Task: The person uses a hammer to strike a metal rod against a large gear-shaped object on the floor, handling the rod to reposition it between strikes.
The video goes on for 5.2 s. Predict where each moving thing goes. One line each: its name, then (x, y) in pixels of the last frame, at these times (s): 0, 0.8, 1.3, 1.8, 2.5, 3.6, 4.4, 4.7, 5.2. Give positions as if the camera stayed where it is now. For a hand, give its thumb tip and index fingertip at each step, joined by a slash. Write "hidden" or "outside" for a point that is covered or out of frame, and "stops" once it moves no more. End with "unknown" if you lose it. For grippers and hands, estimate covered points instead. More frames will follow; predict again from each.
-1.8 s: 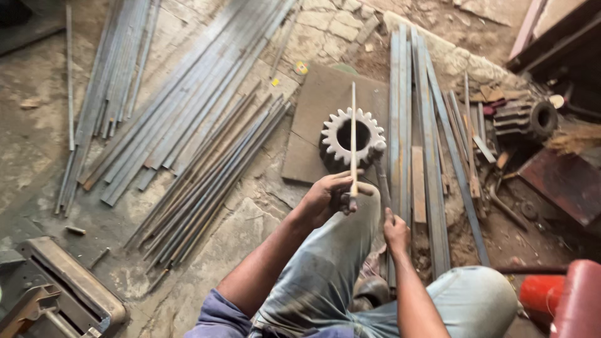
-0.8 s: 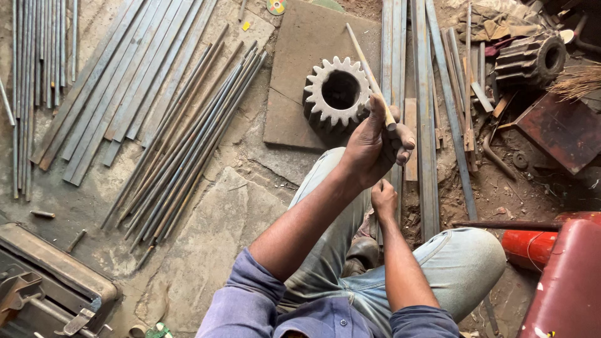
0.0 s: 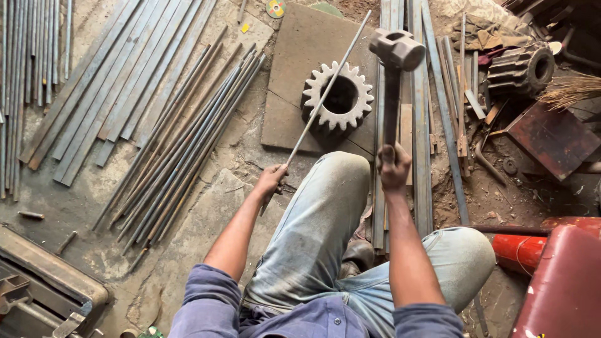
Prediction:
metal-handled hammer: (392, 103) (365, 164) (355, 152) (359, 152) (374, 100) (368, 144) stops
thin grey metal rod: (318, 107) (345, 98) (372, 84) (344, 102) (328, 84) (247, 146) hidden hidden hidden
left hand: (286, 166)/(286, 175) (339, 131)/(358, 133) (375, 127)/(393, 139) (323, 144)/(339, 148) (296, 156)/(299, 167) (245, 215)/(243, 228) (190, 141)/(169, 133) (202, 181)/(176, 171) (194, 190)/(179, 182)
right hand: (388, 151)/(381, 159) (364, 189)/(366, 187) (362, 190)/(365, 186) (367, 188)/(361, 193) (375, 143)/(371, 149) (370, 177)/(377, 174) (373, 180)/(377, 186) (369, 180)/(374, 184) (367, 183)/(373, 186)

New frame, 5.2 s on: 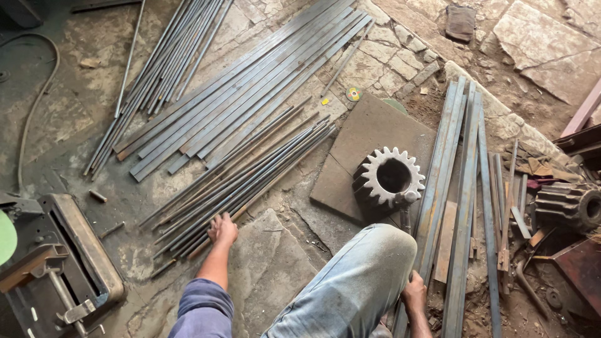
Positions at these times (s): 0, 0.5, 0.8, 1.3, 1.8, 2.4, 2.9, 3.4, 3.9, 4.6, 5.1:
metal-handled hammer: (407, 231) (407, 233) (404, 233) (403, 230) (397, 230) (394, 228) (392, 237) (397, 247) (395, 236) (470, 226) (431, 187)
thin rusty metal rod: (263, 192) (268, 201) (272, 206) (293, 201) (373, 173) (427, 165) (430, 167) (443, 159) (411, 166) (389, 169) (380, 174)
left hand: (236, 223)/(227, 212) (235, 227)/(233, 221) (239, 234)/(239, 229) (262, 250)/(257, 253) (335, 220)/(340, 209) (398, 200)/(403, 186) (405, 199)/(420, 200) (433, 183)/(440, 199) (390, 191)/(395, 203) (345, 208)/(343, 219) (331, 221)/(326, 232)
right hand: (398, 267)/(402, 273) (401, 269)/(403, 275) (402, 270)/(404, 274) (397, 264)/(399, 267) (393, 258)/(396, 267) (390, 256)/(393, 266) (389, 259)/(392, 267) (391, 270)/(391, 277) (393, 272)/(391, 281) (445, 267)/(429, 264) (424, 230)/(413, 239)

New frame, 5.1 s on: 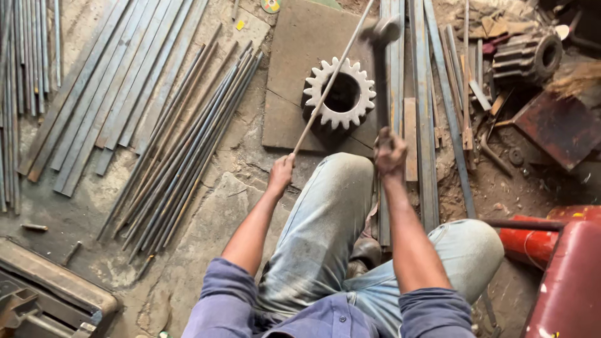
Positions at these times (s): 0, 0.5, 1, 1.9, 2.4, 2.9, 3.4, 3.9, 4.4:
metal-handled hammer: (382, 84) (359, 110) (362, 144) (366, 151) (359, 150) (360, 147) (411, 125) (354, 102) (351, 118)
thin rusty metal rod: (329, 86) (322, 103) (322, 112) (378, 78) (325, 110) (318, 87) (337, 63) (329, 78) (322, 105)
left hand: (292, 155)/(293, 167) (279, 182)/(280, 195) (299, 168)/(302, 178) (376, 113)/(397, 115) (295, 157)/(306, 165) (286, 156)/(290, 164) (301, 136)/(303, 147) (298, 139)/(300, 151) (285, 181)/(288, 193)
right hand: (384, 135)/(377, 147) (368, 145)/(367, 160) (370, 171)/(369, 180) (368, 178)/(365, 188) (363, 181)/(365, 187) (364, 179)/(364, 190) (407, 170)/(394, 173) (368, 129)/(367, 139) (369, 145)/(365, 153)

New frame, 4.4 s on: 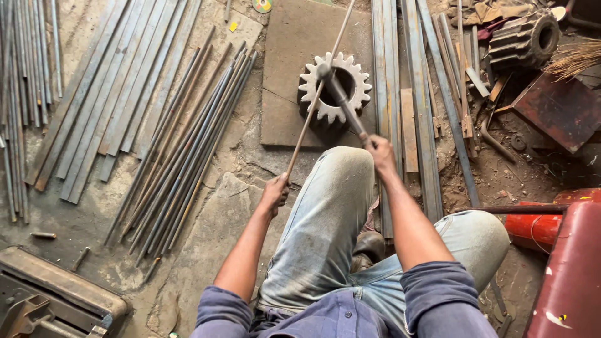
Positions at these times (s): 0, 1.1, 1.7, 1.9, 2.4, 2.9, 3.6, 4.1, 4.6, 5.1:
metal-handled hammer: (346, 107) (362, 144) (367, 141) (388, 108) (346, 99) (378, 60) (382, 23) (366, 111) (365, 115) (369, 115)
thin rusty metal rod: (316, 96) (359, 79) (314, 109) (313, 98) (296, 130) (282, 153) (283, 156) (277, 148) (170, 22) (254, 38)
left hand: (285, 174)/(289, 185) (359, 102)/(377, 114) (308, 142)/(307, 154) (285, 160)/(285, 167) (262, 201)/(259, 213) (249, 223)/(247, 235) (249, 224)/(250, 241) (253, 212)/(247, 230) (175, 81)/(219, 66) (290, 24)/(289, 26)
right hand: (365, 132)/(362, 141) (362, 178)/(362, 175) (370, 170)/(366, 181) (394, 151)/(381, 165) (362, 128)/(357, 141) (375, 110)/(367, 120) (372, 76)/(363, 90) (364, 139)/(375, 146) (367, 145)/(377, 150) (368, 146)/(377, 152)

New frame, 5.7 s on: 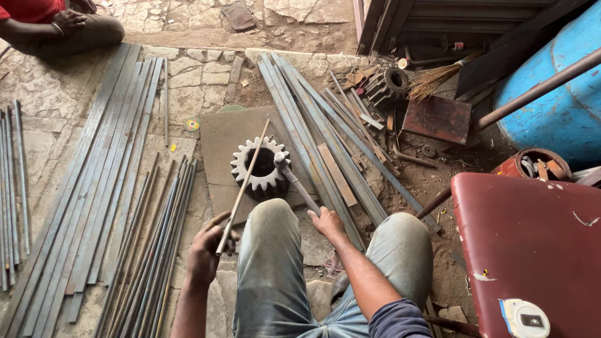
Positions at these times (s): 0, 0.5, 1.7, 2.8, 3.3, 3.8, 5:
metal-handled hammer: (300, 189) (301, 188) (301, 189) (302, 189) (308, 196) (311, 201) (277, 138)
thin rusty metal rod: (245, 183) (246, 181) (267, 161) (272, 157) (276, 153) (262, 164) (245, 246)
left hand: (218, 228)/(229, 214) (221, 232)/(231, 227) (255, 205)/(269, 193) (274, 204)/(291, 189) (281, 176)/(300, 181) (257, 188)/(276, 188) outside
right hand: (309, 211)/(321, 214) (309, 211)/(320, 215) (309, 211)/(319, 215) (311, 212)/(323, 215) (318, 224)/(330, 222) (316, 221)/(327, 228) (294, 176)/(296, 187)

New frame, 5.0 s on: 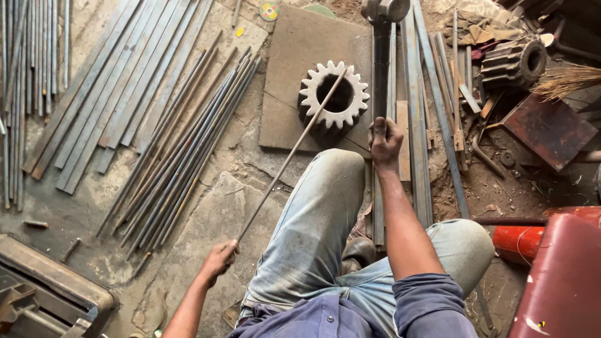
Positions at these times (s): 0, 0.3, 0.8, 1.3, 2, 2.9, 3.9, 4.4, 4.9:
metal-handled hammer: (381, 68) (357, 109) (364, 146) (367, 159) (369, 155) (347, 113) (366, 136) stops
thin rusty metal rod: (284, 167) (284, 168) (301, 132) (366, 93) (364, 79) (282, 166) (71, 72) hidden hidden
left hand: (235, 242)/(236, 254) (235, 246)/(238, 258) (271, 210)/(274, 207) (363, 118)/(367, 140) (361, 112)/(383, 122) (248, 232)/(247, 243) (107, 110)/(64, 104) (213, 170)/(193, 162) (204, 196)/(191, 187)
right hand: (380, 123)/(371, 134) (354, 141)/(363, 145) (363, 182)/(370, 179) (363, 184)/(369, 183) (359, 182)/(365, 182) (352, 144)/(358, 149) (362, 174)/(367, 174) (366, 174)/(369, 174) (368, 175)/(369, 177)

